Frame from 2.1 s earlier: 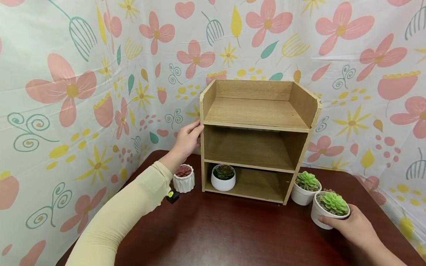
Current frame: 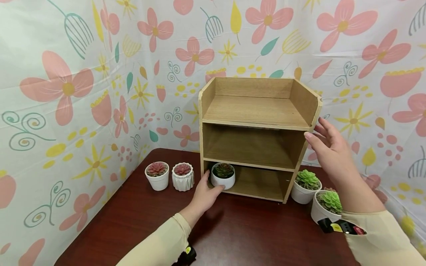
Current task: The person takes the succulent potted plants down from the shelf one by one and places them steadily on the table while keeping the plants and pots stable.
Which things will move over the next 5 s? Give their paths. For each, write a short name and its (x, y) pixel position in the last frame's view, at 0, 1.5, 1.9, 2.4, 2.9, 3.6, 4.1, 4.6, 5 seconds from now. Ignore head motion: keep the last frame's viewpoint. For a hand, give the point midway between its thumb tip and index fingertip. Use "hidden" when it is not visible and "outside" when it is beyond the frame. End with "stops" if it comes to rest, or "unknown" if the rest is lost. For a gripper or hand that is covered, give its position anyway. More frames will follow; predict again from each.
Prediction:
round white pot with green and reddish succulent: (223, 176) (224, 175) (225, 175) (226, 176) (228, 176) (234, 178) (230, 181) (217, 183) (206, 181)
left hand: (222, 177) (228, 172) (230, 172) (231, 172) (235, 172) (240, 172) (236, 178) (224, 180) (212, 178)

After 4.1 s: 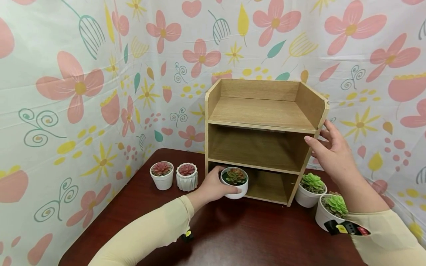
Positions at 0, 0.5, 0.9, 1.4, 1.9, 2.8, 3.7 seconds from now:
round white pot with green and reddish succulent: (234, 183) (222, 184) (211, 181) (195, 182) (182, 184) (172, 188) (170, 193)
left hand: (240, 179) (228, 181) (216, 178) (201, 179) (188, 181) (177, 185) (176, 191)

